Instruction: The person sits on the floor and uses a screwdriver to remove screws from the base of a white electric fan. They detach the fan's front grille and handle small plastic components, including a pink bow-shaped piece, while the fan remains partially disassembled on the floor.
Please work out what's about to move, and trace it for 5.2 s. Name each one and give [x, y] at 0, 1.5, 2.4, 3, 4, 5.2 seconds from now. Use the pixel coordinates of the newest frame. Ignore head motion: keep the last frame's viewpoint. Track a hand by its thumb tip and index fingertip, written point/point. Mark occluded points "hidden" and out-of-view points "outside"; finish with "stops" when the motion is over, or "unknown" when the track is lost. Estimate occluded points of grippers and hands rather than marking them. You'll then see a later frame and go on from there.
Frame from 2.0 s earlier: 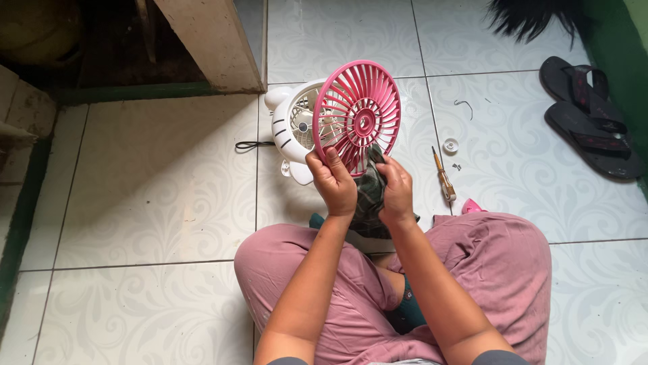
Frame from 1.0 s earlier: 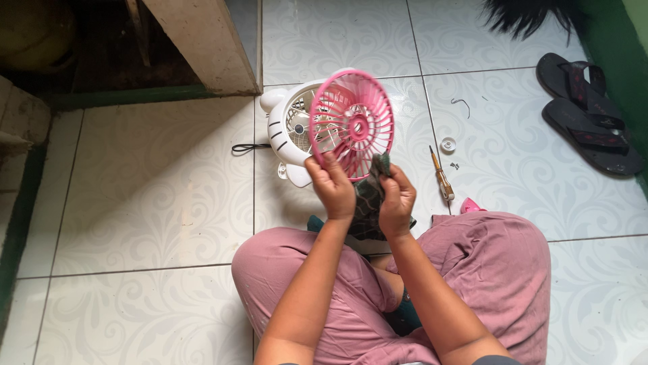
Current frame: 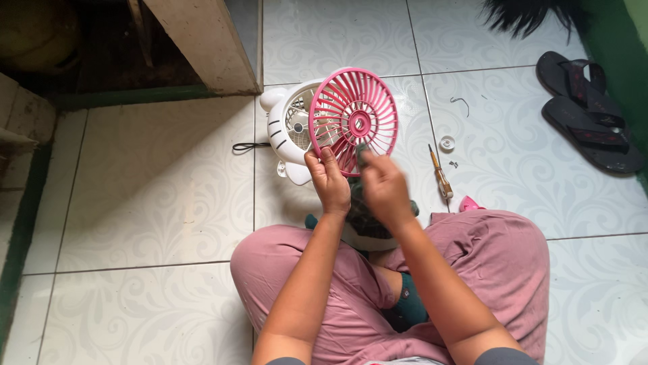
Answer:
pink round fan grille: [354, 122] [434, 120] [533, 111] [514, 161] [518, 170] [518, 170]
dark green checked cloth: [364, 203] [405, 203] [481, 166] [527, 199] [542, 210] [542, 210]
white cat-shaped electric fan: [319, 124] [336, 122] [331, 122] [317, 129] [332, 140] [336, 147]
left hand: [325, 153]/[328, 152] [364, 157]/[354, 145] [364, 177]/[356, 156] [288, 158]/[277, 158] [301, 168]/[290, 169] [299, 159]/[282, 149]
right hand: [371, 167]/[365, 157] [464, 160]/[443, 155] [553, 153]/[532, 140] [545, 172]/[539, 176] [367, 178]/[357, 155] [361, 171]/[362, 144]

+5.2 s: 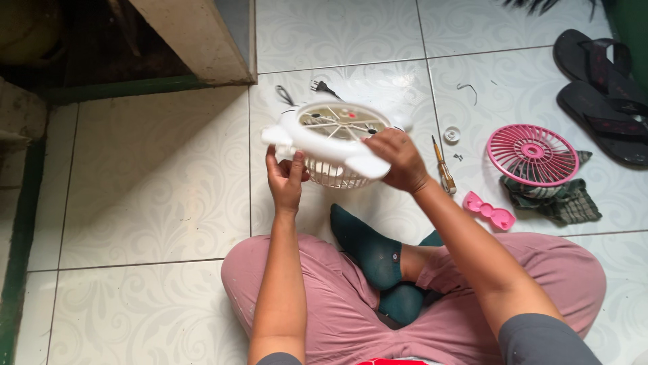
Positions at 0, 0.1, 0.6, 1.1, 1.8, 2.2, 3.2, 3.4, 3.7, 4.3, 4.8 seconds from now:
white cat-shaped electric fan: [337, 142] [339, 155] [364, 166] [366, 165] [362, 148] [365, 153] [371, 143] [372, 142] [372, 143] [368, 139] [368, 138]
small dark screw: [461, 158] [461, 158] [461, 158] [461, 158] [461, 158] [465, 164] [336, 194] [342, 198] [337, 192] hidden hidden
left hand: [297, 155]/[280, 143] [282, 154]/[277, 141] [307, 154]/[314, 154] [316, 162]/[319, 157] [315, 162]/[315, 163] [326, 197]/[323, 195] [335, 196]/[333, 191] [333, 195]/[330, 189] [334, 195]/[330, 187] [335, 190]/[330, 192] [334, 185]/[322, 178]
right hand: [364, 168]/[365, 139] [368, 162]/[374, 133] [409, 120]/[401, 124] [403, 128]/[409, 146] [474, 163]/[478, 159] [467, 166]/[470, 164] [340, 195]/[341, 191] [344, 197]/[345, 194] [339, 193]/[340, 189] [412, 187]/[411, 184] [460, 163]/[468, 163]

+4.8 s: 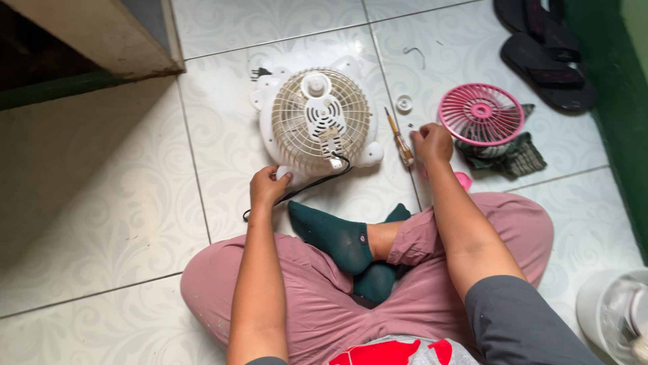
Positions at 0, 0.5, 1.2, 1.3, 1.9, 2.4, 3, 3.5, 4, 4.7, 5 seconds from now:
white cat-shaped electric fan: [318, 121] [322, 123] [323, 122] [322, 123] [323, 125] [323, 127] [321, 126] [320, 125] [322, 126] [331, 141] [341, 136]
small dark screw: [410, 126] [410, 126] [410, 126] [410, 126] [413, 125] [415, 124] [376, 135] [377, 139] hidden hidden hidden
small metal screw: [417, 140] [417, 140] [417, 140] [417, 140] [417, 140] [417, 140] [417, 140] [417, 140] [421, 139] [427, 127] [416, 132]
left hand: [290, 175]/[277, 170] [287, 171]/[275, 166] [278, 165]/[266, 159] [273, 162]/[261, 157] [272, 162]/[260, 156] [273, 165]/[260, 154] [272, 164]/[262, 153] [272, 164]/[261, 151] [292, 179]/[269, 156] [291, 169]/[288, 174] [306, 190]/[294, 189]
right hand: [414, 134]/[422, 133] [382, 151]/[384, 149] [408, 135]/[410, 132] [421, 132]/[425, 126] [418, 133]/[417, 132] [414, 127]/[416, 125] [376, 138]/[376, 135] [382, 141]/[384, 137] [418, 142]/[423, 134] [424, 128]/[425, 124] [419, 132]/[419, 131]

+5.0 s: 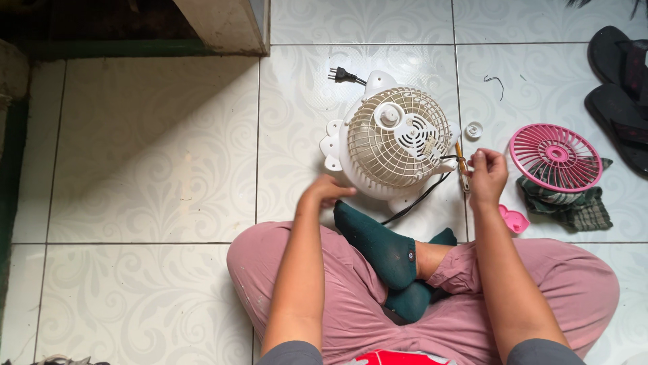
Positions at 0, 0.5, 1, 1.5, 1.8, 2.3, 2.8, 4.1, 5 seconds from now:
white cat-shaped electric fan: [396, 141] [394, 142] [393, 139] [393, 142] [392, 141] [388, 141] [385, 127] [384, 122] [380, 118]
amber-handled screwdriver: [463, 165] [463, 165] [463, 165] [463, 165] [463, 165] [463, 165] [463, 165] [497, 165] [362, 175]
small metal screw: [477, 152] [375, 185] [333, 140] hidden hidden hidden hidden hidden hidden
left hand: [350, 187]/[337, 183] [321, 150]/[326, 150] [324, 157]/[325, 153] [322, 145]/[324, 143] [321, 145]/[324, 143] [333, 155]/[331, 157] [331, 155]/[321, 162] [344, 169]/[340, 172] [346, 171]/[340, 175]
right hand: [481, 153]/[480, 152] [386, 187]/[386, 183] [341, 145]/[337, 139] [333, 138]/[328, 142] [332, 136]/[328, 140] [407, 115]/[407, 105] [428, 175]/[438, 150] [492, 171]/[508, 161] [362, 180]/[350, 158]

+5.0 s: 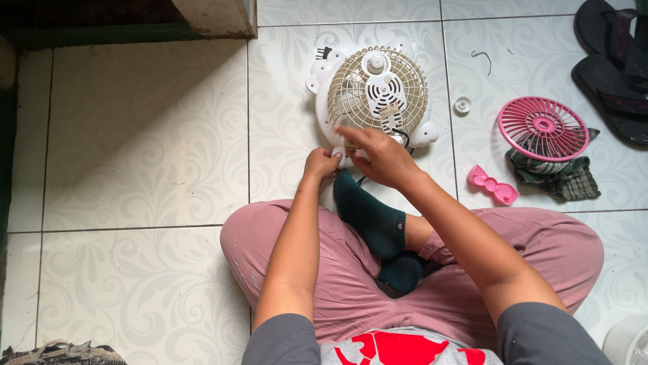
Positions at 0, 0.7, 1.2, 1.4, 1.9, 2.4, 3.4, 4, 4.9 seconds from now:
amber-handled screwdriver: [353, 148] [344, 138] [357, 142] [352, 141] [356, 138] [359, 135] hidden hidden hidden
left hand: [341, 153]/[335, 158] [350, 151]/[345, 141] [355, 155]/[350, 142] [352, 152]/[354, 140] [350, 149]/[350, 138] [357, 150]/[352, 134] [341, 156]/[331, 152] [346, 162]/[337, 165] [354, 153]/[347, 141]
right hand: [354, 155]/[341, 132] [338, 141]/[345, 124] [348, 150]/[365, 137] [352, 156]/[344, 135] [349, 144]/[352, 133] [348, 144]/[357, 121] [344, 144]/[365, 140] [348, 153]/[354, 144] [341, 142]/[340, 130]

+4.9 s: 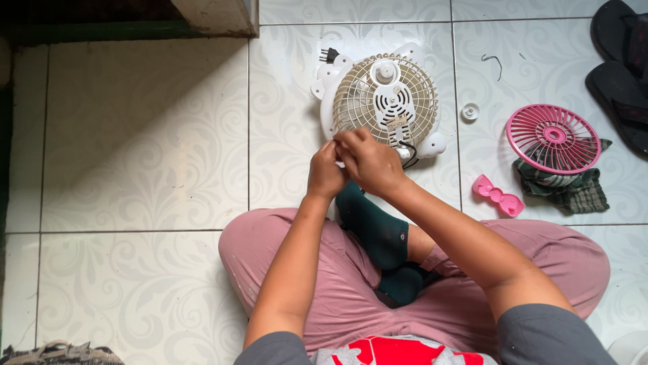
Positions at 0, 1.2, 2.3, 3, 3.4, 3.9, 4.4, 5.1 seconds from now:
amber-handled screwdriver: hidden hidden [368, 155] hidden hidden [346, 148] [349, 145] [344, 131]
left hand: [354, 159]/[348, 147] [359, 168]/[355, 152] [343, 170]/[338, 171] [346, 168]/[340, 169] [346, 167]/[340, 169] [345, 170]/[340, 170] [344, 166]/[337, 168] [358, 162]/[350, 150]
right hand: [341, 152]/[339, 138] [346, 160]/[368, 153] [365, 155]/[372, 149] [353, 164]/[361, 159] [366, 170]/[359, 170] [359, 172]/[354, 170] [350, 169]/[358, 151] [348, 159]/[350, 144]

